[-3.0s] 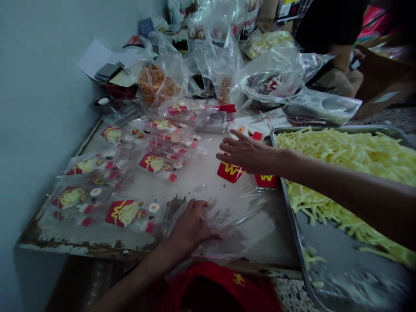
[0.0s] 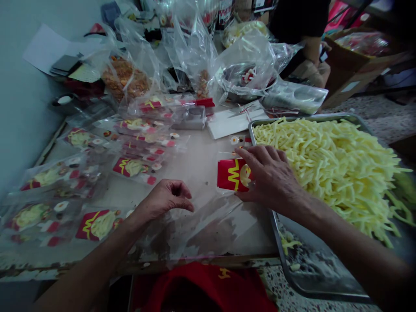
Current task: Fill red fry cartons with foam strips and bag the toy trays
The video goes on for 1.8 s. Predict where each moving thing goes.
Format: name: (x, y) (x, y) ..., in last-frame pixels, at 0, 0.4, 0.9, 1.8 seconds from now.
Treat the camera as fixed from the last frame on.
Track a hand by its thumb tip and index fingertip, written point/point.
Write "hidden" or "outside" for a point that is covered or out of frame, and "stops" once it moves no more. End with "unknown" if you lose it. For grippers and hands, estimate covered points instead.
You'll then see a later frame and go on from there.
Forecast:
clear plastic bag: (200, 225) (202, 227) (197, 222) (181, 236)
clear toy tray with red fry carton: (240, 174) (236, 178) (230, 181) (215, 195)
left hand: (196, 208)/(188, 199) (197, 217)/(192, 205) (194, 196)/(192, 187) (182, 214)/(185, 201)
right hand: (239, 187)/(237, 151) (233, 189)/(231, 156) (230, 191)/(225, 159) (221, 209)/(207, 177)

